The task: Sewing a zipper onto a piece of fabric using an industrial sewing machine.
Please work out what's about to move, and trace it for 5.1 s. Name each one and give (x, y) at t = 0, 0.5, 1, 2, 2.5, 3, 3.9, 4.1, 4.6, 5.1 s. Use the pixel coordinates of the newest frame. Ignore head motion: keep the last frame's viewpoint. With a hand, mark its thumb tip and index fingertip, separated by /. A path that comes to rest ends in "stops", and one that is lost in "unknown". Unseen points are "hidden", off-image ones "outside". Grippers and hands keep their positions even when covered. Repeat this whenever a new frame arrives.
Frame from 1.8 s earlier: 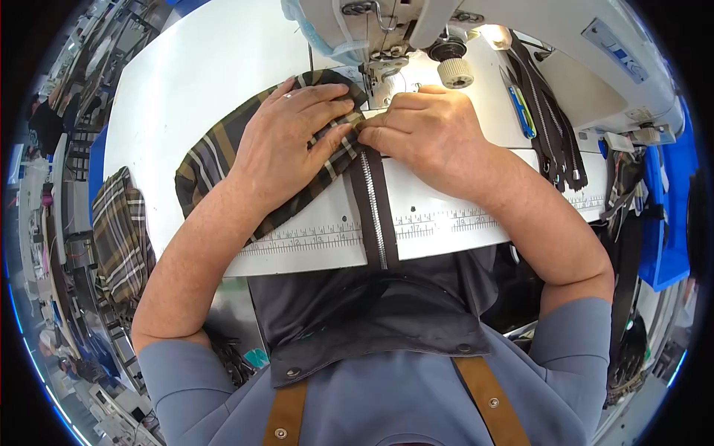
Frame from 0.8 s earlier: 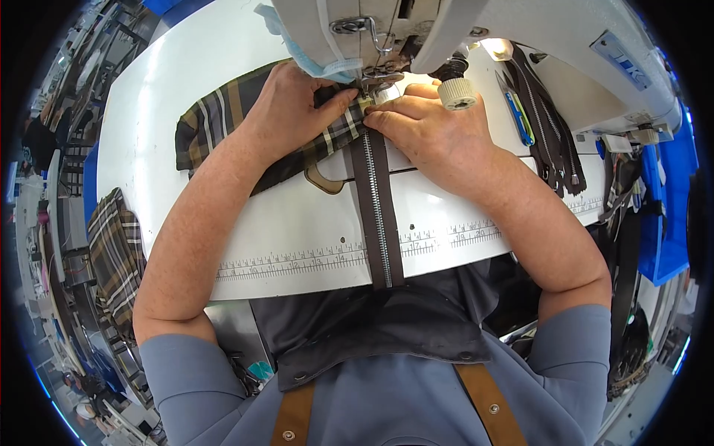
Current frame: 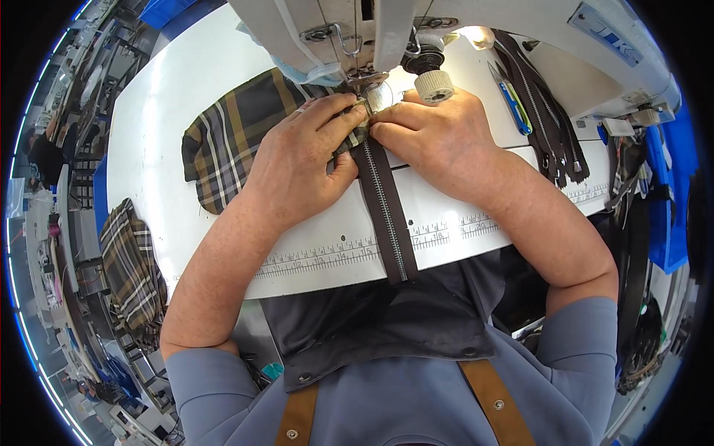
plaid fabric piece with dark lining: (251, 123) (252, 121) (255, 122) (256, 122) (255, 121) (256, 119) (234, 118) (237, 117) (243, 120) (253, 127)
dark brown metal-toothed zipper: (383, 201) (388, 202) (387, 202) (387, 201) (386, 198) (386, 196) (360, 204) (360, 206) (356, 208) (353, 210)
left hand: (336, 150)/(358, 108) (337, 147)/(362, 110) (336, 143)/(361, 109) (345, 146)/(362, 107) (345, 142)/(360, 106) (337, 138)/(362, 109) (340, 120)/(343, 107) (340, 123)/(348, 110) (342, 138)/(355, 121) (342, 131)/(347, 126)
right hand: (392, 143)/(392, 132) (394, 146)/(394, 136) (392, 148)/(396, 139) (393, 144)/(399, 139) (407, 127)/(403, 124) (428, 36)/(409, 65) (378, 186)/(381, 170) (379, 178)/(381, 168) (378, 193)/(382, 182) (376, 184)/(377, 172)

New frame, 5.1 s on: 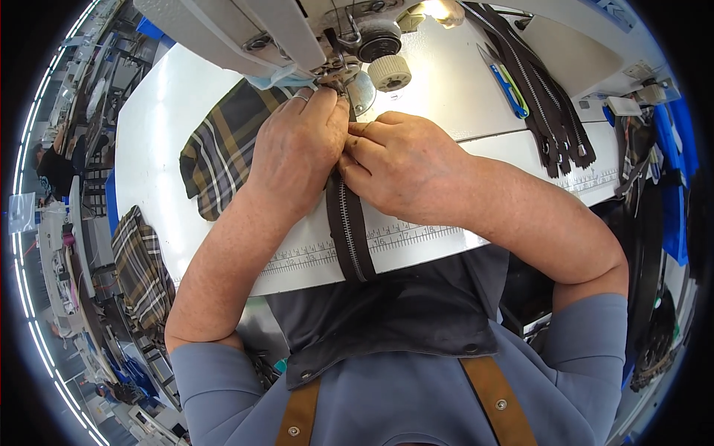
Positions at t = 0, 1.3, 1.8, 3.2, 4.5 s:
plaid fabric piece with dark lining: (240, 132) (231, 127) (240, 120) (271, 226) (302, 166)
dark brown metal-toothed zipper: (344, 206) (340, 202) (340, 204) (345, 208) (362, 279)
left hand: (329, 128)/(333, 123) (311, 133)/(325, 114) (320, 128)/(323, 118) (328, 130)/(341, 106) (345, 233)/(362, 217)
right hand: (366, 179)/(367, 166) (365, 174)/(350, 152) (365, 168)/(351, 149) (366, 172)/(362, 159) (384, 263)/(371, 237)

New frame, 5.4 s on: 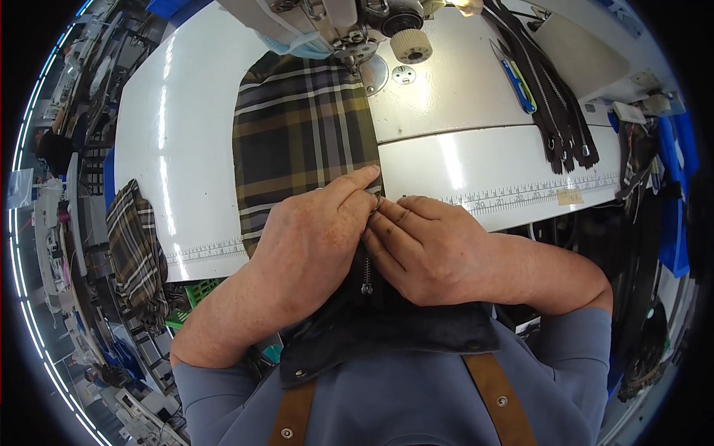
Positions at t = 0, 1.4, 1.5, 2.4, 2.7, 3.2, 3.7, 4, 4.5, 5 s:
plaid fabric piece with dark lining: (306, 145) (265, 77) (260, 77) (279, 88) (277, 83) (264, 66) (252, 70) (253, 71) (255, 78) (246, 72)
dark brown metal-toothed zipper: (366, 268) (356, 155) (359, 156) (356, 171) (354, 156) (352, 134) (356, 122) (355, 121) (354, 115) (353, 109)
left hand: (353, 217)/(363, 197) (339, 113)/(345, 99) (337, 114)/(345, 97) (341, 129)/(358, 112) (340, 123)/(354, 106) (333, 104)/(348, 86) (325, 113)/(349, 94) (331, 108)/(337, 100) (337, 102)/(341, 106) (330, 102)/(346, 85)
right hand: (395, 250)/(378, 229) (380, 141)/(382, 135) (379, 140)/(379, 133) (385, 171)/(380, 160) (385, 165)/(389, 157) (382, 139)/(386, 134) (386, 143)/(397, 141) (384, 139)/(397, 139) (377, 127)/(388, 127) (378, 127)/(387, 127)

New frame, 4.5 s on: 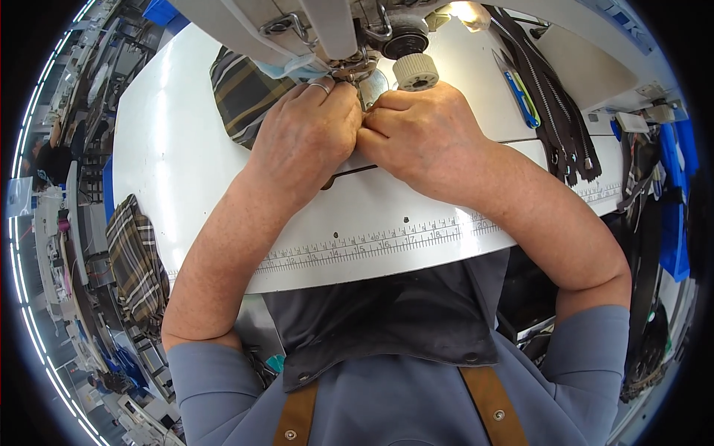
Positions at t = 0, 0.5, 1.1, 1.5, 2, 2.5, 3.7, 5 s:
plaid fabric piece with dark lining: (251, 95) (241, 90) (242, 98) (286, 91) (240, 82) (227, 88) (260, 92) (268, 102)
dark brown metal-toothed zipper: (353, 132) (352, 126) (351, 123) (351, 122) (347, 127) (345, 132) hidden (344, 118)
left hand: (336, 119)/(339, 123) (328, 119)/(344, 101) (334, 120)/(342, 109) (258, 142)/(287, 108) (316, 124)/(337, 96) (318, 123)/(338, 101) (335, 123)/(345, 106) (302, 155)/(289, 130)
right hand: (377, 145)/(388, 145) (378, 144)/(387, 145) (376, 138)/(384, 139) (380, 147)/(390, 147) (380, 152)/(390, 152) (378, 148)/(390, 152) (376, 155)/(385, 155) (368, 158)/(377, 136)

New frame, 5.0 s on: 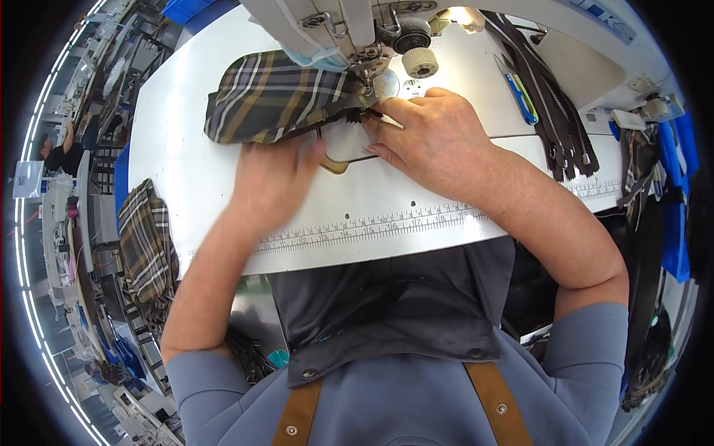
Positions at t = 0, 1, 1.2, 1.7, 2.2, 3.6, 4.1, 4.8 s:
plaid fabric piece with dark lining: (284, 98) (284, 88) (287, 105) (266, 98) (268, 99) (256, 100) (268, 102) (274, 110)
left hand: (315, 148)/(303, 126) (339, 113)/(336, 98) (332, 172)/(336, 136) (337, 115)/(350, 99) (331, 128)/(365, 105) (345, 102)/(352, 91) (335, 128)/(363, 101) (344, 142)/(368, 110)
right hand: (376, 151)/(385, 131) (378, 154)/(384, 135) (390, 155)/(388, 141) (390, 158)/(393, 150) (389, 162)/(391, 154) (368, 184)/(392, 145) (372, 181)/(396, 156) (400, 129)/(404, 122)

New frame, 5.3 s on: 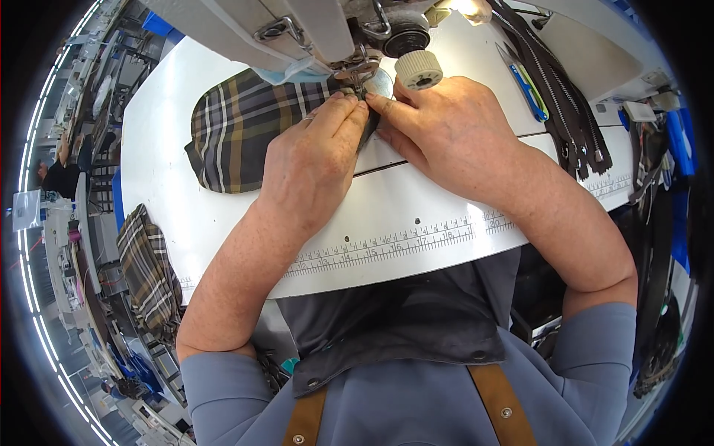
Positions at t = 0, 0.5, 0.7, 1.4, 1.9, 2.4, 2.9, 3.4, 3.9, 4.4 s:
plaid fabric piece with dark lining: (259, 120) (260, 119) (263, 118) (264, 118) (264, 118) (265, 117) (263, 120) (236, 168) (252, 391) (277, 356)
dark brown metal-toothed zipper: hidden hidden hidden hidden hidden hidden hidden (298, 150) (307, 363) (311, 298)
left hand: (340, 139)/(364, 104) (338, 139)/(365, 101) (337, 138)/(366, 101) (337, 138)/(363, 100) (344, 134)/(359, 102) (331, 139)/(362, 100) (344, 144)/(363, 114) (220, 162)/(225, 149) (145, 342)/(156, 296) (194, 313)/(207, 264)
right hand: (390, 126)/(404, 117) (403, 79)/(404, 73) (404, 60)/(404, 65) (411, 44)/(405, 56) (421, 20)/(405, 57) (413, 15)/(402, 50) (407, 32)/(400, 68) (361, 161)/(342, 120) (317, 340)/(225, 385) (369, 264)/(294, 281)

